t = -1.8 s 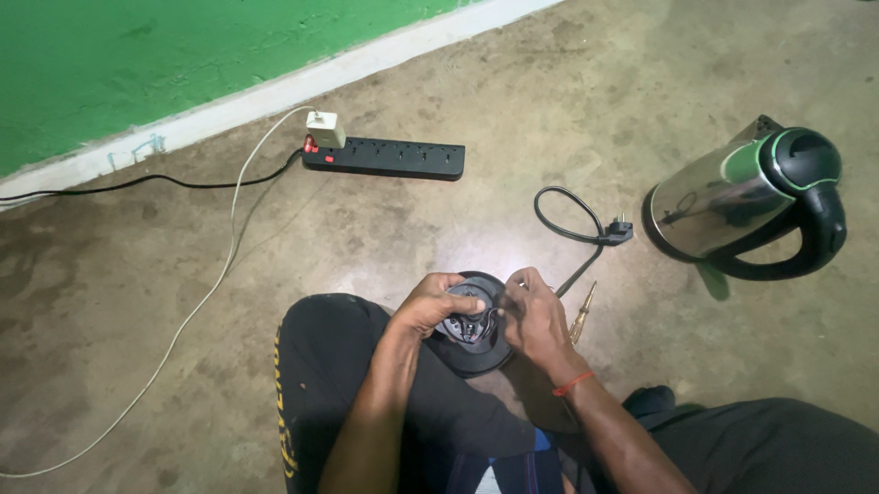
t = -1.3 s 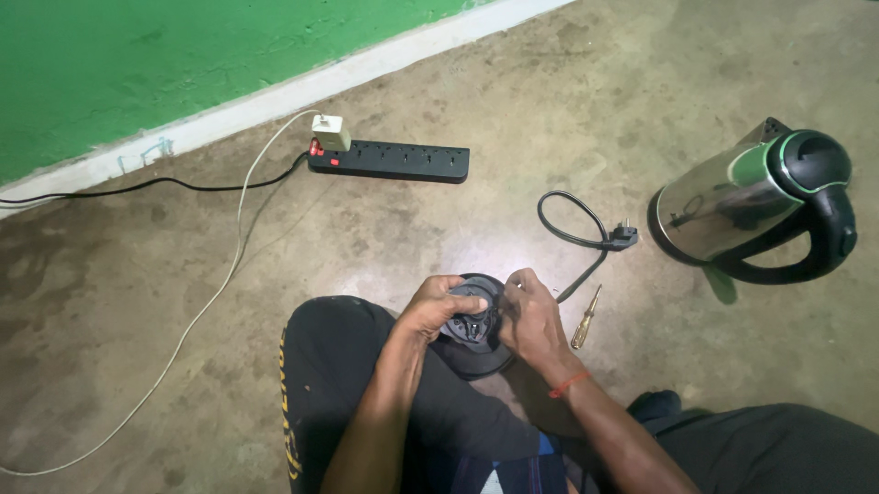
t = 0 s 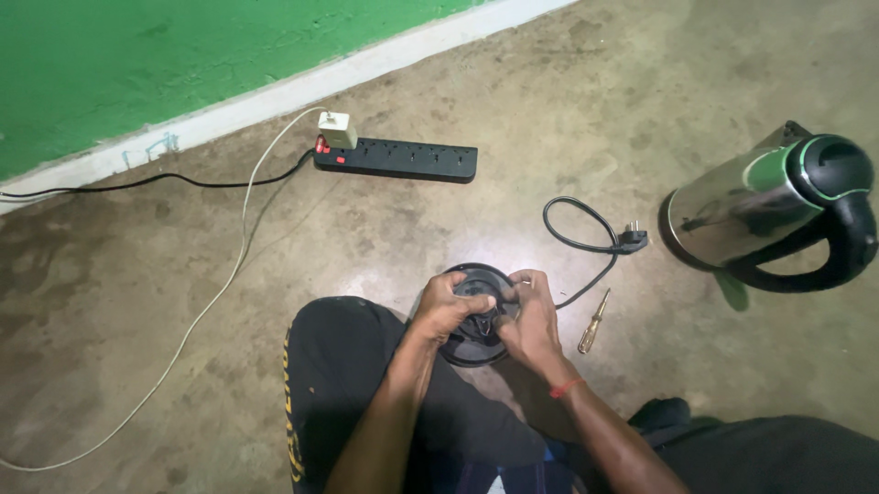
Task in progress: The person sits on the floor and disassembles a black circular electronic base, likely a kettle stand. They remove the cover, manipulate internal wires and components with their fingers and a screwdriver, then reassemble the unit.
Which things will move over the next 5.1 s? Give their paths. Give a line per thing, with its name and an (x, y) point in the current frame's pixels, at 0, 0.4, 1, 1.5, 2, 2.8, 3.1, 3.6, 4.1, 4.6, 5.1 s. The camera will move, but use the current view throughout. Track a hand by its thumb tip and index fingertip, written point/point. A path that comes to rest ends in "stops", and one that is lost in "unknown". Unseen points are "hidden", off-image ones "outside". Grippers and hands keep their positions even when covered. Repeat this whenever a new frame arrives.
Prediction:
black round kettle base: (475, 316) (476, 314) (479, 301) (477, 295) (478, 296) (477, 296) (476, 300) (475, 296) stops
black cover plate with connector and power cord: (477, 306) (476, 304) (479, 294) (478, 292) (480, 294) (480, 295) (478, 295) (478, 294) (479, 285) stops
left hand: (491, 300)/(482, 281) (488, 294)/(483, 280) (481, 287)/(481, 271) (483, 284)/(479, 271) (488, 288)/(483, 275) (489, 287)/(483, 275) (487, 286)/(480, 276) (483, 283)/(477, 273) (472, 271)/(475, 268) (475, 278)/(468, 266) (477, 279)/(472, 267)
right hand: (504, 317)/(510, 289) (501, 310)/(507, 288) (530, 302)/(551, 272) (502, 320)/(509, 316) (500, 317)/(529, 284) (496, 320)/(526, 282) (495, 321)/(523, 286) (497, 318)/(519, 283) (506, 317)/(519, 282) (518, 309)/(524, 285) (522, 307)/(524, 289)

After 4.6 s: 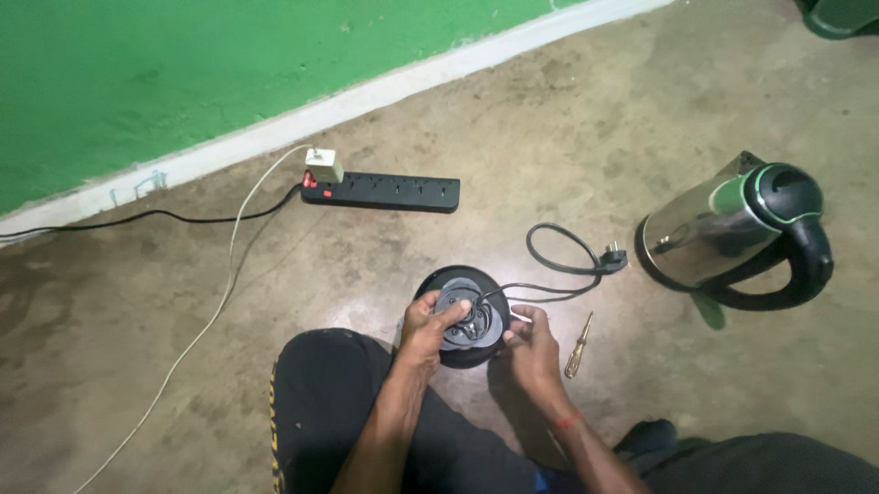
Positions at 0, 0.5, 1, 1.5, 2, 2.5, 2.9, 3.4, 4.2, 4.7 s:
left hand: (465, 303)/(458, 292) (467, 305)/(462, 293) (468, 305)/(460, 295) (470, 305)/(465, 298) (464, 300)/(461, 294) (473, 304)/(458, 282) (473, 306)/(461, 278) (464, 300)/(463, 272) (468, 302)/(477, 298) (472, 318)/(476, 298)

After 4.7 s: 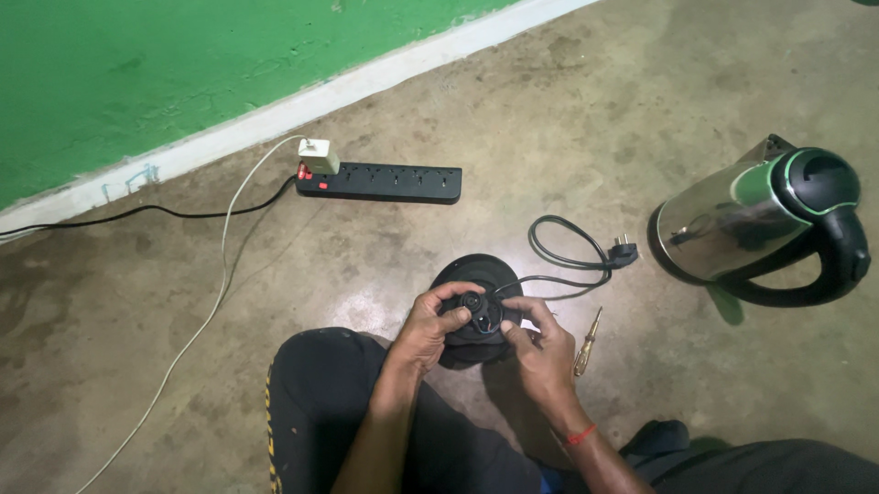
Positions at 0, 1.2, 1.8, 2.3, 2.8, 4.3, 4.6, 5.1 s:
black round kettle base: (477, 309) (467, 313) (462, 320) (465, 317) (466, 315) (478, 301) (478, 302) (472, 308)
left hand: (472, 314)/(477, 292) (475, 311)/(476, 293) (482, 315)/(480, 298) (482, 320)/(481, 301) (483, 323)/(478, 299) (492, 322)/(490, 297) (491, 322)/(489, 299) (483, 323)/(481, 296)
right hand: (505, 325)/(506, 306) (487, 338)/(499, 306) (504, 339)/(501, 309) (501, 335)/(503, 305) (496, 332)/(501, 303) (505, 319)/(527, 278) (507, 319)/(527, 281) (489, 331)/(514, 280)

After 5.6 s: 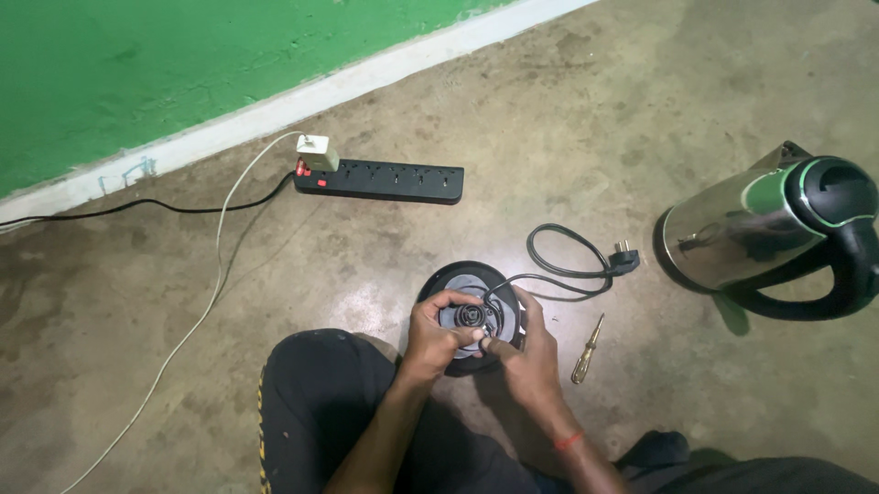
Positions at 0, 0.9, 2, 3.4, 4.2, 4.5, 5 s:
black round kettle base: (468, 317) (471, 316) (470, 313) (478, 311) (482, 313) (485, 316) (491, 330)
left hand: (482, 330)/(481, 306) (488, 341)/(464, 292) (473, 334)/(459, 270) (474, 337)/(467, 276) stops
right hand: (488, 340)/(511, 288) (516, 321)/(510, 305) (513, 321)/(509, 306) (511, 355)/(500, 316) (509, 361)/(494, 330) (511, 355)/(497, 324) (515, 353)/(502, 310)

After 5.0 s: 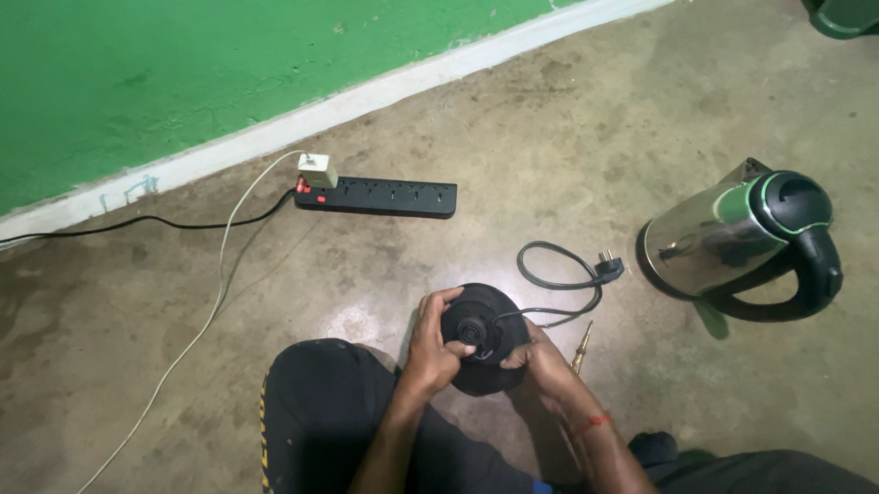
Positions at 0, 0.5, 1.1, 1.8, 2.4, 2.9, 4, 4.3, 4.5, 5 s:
left hand: (470, 348)/(460, 291) (468, 342)/(455, 288) (470, 341)/(458, 288) (471, 346)/(458, 294) (467, 343)/(454, 290) (463, 339)/(447, 284) (453, 334)/(452, 281) stops
right hand: (508, 363)/(494, 322) (504, 345)/(494, 315) (503, 340)/(494, 314) (506, 335)/(496, 312) (506, 320)/(492, 308) (510, 325)/(487, 314) (511, 335)/(487, 329) (511, 331)/(487, 328) stops

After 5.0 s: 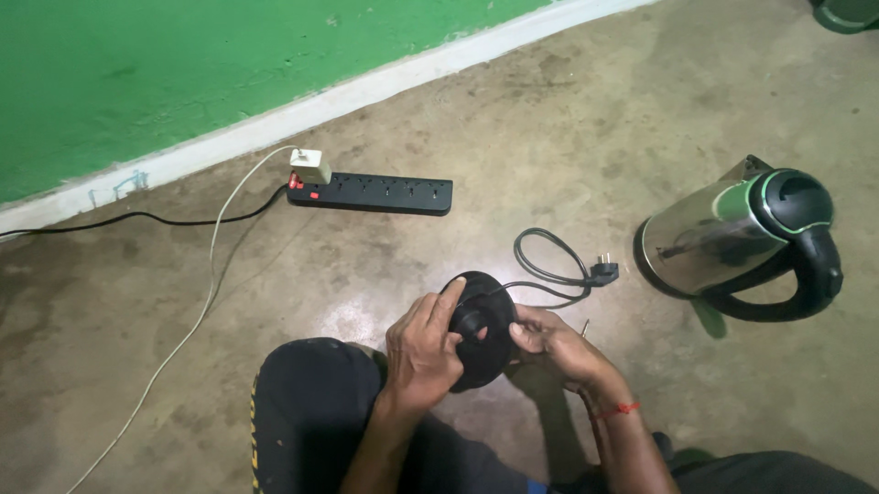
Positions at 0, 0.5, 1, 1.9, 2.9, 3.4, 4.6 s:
left hand: (452, 335)/(459, 278) (447, 329)/(453, 272) (441, 325)/(451, 277) (458, 316)/(453, 285) (470, 320)/(456, 296) (467, 321)/(455, 297) (462, 317)/(454, 298)
right hand: (507, 325)/(486, 323) (503, 325)/(487, 330) (505, 310)/(484, 320) (502, 301)/(479, 314) stops

